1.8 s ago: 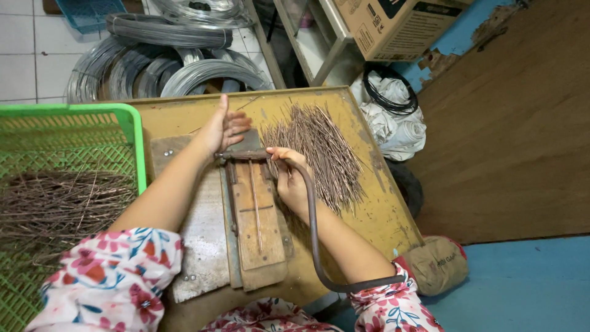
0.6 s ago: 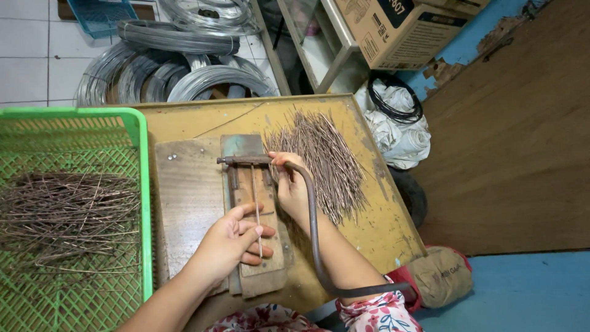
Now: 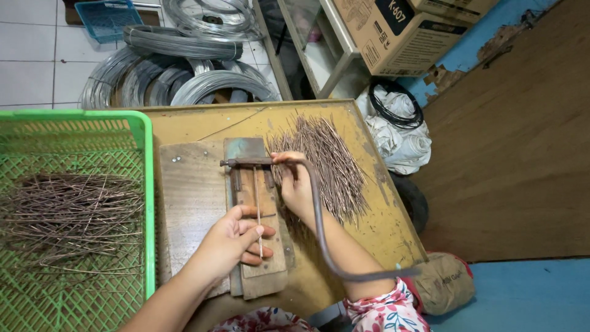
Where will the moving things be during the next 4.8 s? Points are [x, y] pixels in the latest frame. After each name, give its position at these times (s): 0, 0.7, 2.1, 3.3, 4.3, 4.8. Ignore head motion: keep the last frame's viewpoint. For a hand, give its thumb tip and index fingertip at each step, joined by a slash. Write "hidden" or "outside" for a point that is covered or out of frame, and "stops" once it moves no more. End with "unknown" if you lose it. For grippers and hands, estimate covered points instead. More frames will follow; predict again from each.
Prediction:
bent metal lever handle of the bending jig: [319, 226] [267, 93] [257, 121] stops
thin copper wire piece: [257, 210] [255, 205] [250, 168] [163, 202] hidden hidden
left hand: [262, 226]/[260, 216] [259, 224]/[265, 215] [250, 199]/[256, 191] [195, 241]/[198, 230] [296, 207]/[269, 160] [340, 179]/[334, 168]
right hand: [283, 167]/[278, 160] [277, 140]/[275, 151] [258, 107]/[257, 95] [169, 182]/[162, 179] [313, 167]/[323, 147] [331, 200]/[333, 188]

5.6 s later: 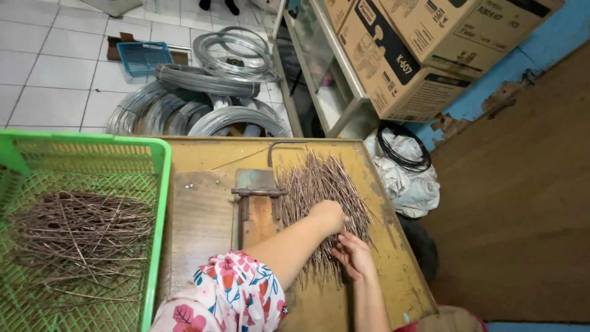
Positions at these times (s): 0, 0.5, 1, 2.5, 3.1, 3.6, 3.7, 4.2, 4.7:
thin copper wire piece: hidden hidden hidden hidden [350, 182] [342, 178] [340, 179] [340, 198] [337, 195]
left hand: [350, 225]/[334, 223] [326, 228]/[323, 228] [323, 226]/[323, 224] [353, 180]/[350, 173] [351, 185]/[349, 174] [342, 183]/[341, 173] [340, 183]/[340, 175] [342, 191]/[343, 183] [339, 187]/[337, 179]
right hand: [340, 237]/[339, 229] [321, 249]/[322, 240] [316, 261]/[322, 252] [316, 257]/[319, 247] [331, 245]/[333, 241] [325, 257]/[335, 239] [323, 259]/[331, 243] [326, 261]/[330, 254] [325, 259]/[332, 249]

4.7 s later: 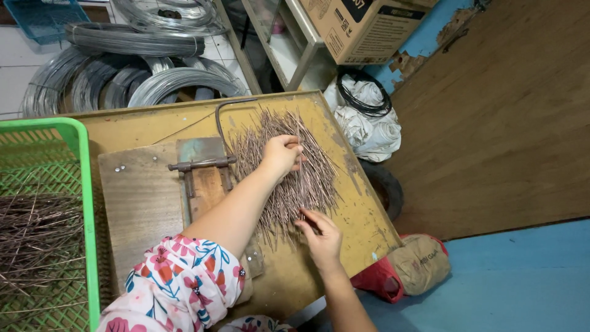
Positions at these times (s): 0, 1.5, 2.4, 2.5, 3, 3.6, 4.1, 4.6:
thin copper wire piece: [300, 155] [322, 165] [279, 138] [278, 138] [234, 115] [210, 128] [203, 126] [204, 128]
left hand: [301, 146]/[298, 139] [332, 164]/[333, 153] [239, 210]/[242, 202] [238, 213]/[242, 203] [212, 188]/[214, 166] [173, 161]/[171, 148] [196, 119]/[189, 114] [209, 119]/[208, 112]
right hand: [293, 223]/[299, 211] [305, 194]/[308, 186] [252, 181]/[254, 171] [248, 179]/[249, 169] [224, 136]/[224, 125] [206, 135]/[207, 128] [201, 154]/[204, 147] [203, 152]/[207, 148]

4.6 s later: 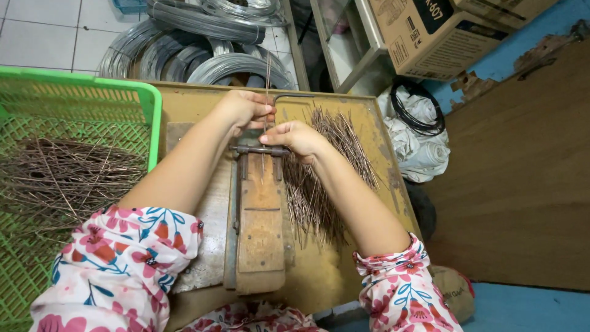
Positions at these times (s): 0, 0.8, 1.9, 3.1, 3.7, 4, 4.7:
bent metal lever handle of the bending jig: [277, 103] [277, 103] [278, 86] [286, 59] [301, 82] [327, 176] [312, 234]
thin copper wire piece: [265, 116] [263, 139] [264, 136] [254, 204] stops
left hand: [271, 108]/[271, 101] [267, 132]/[267, 124] [269, 132]/[265, 123] [242, 197]/[245, 155] [241, 195]/[252, 149] stops
right hand: [261, 138]/[264, 136] [281, 131]/[284, 127] [278, 122]/[277, 132] [271, 101]/[278, 94] [282, 122]/[287, 107] [280, 151]/[288, 135] [283, 166]/[287, 165]

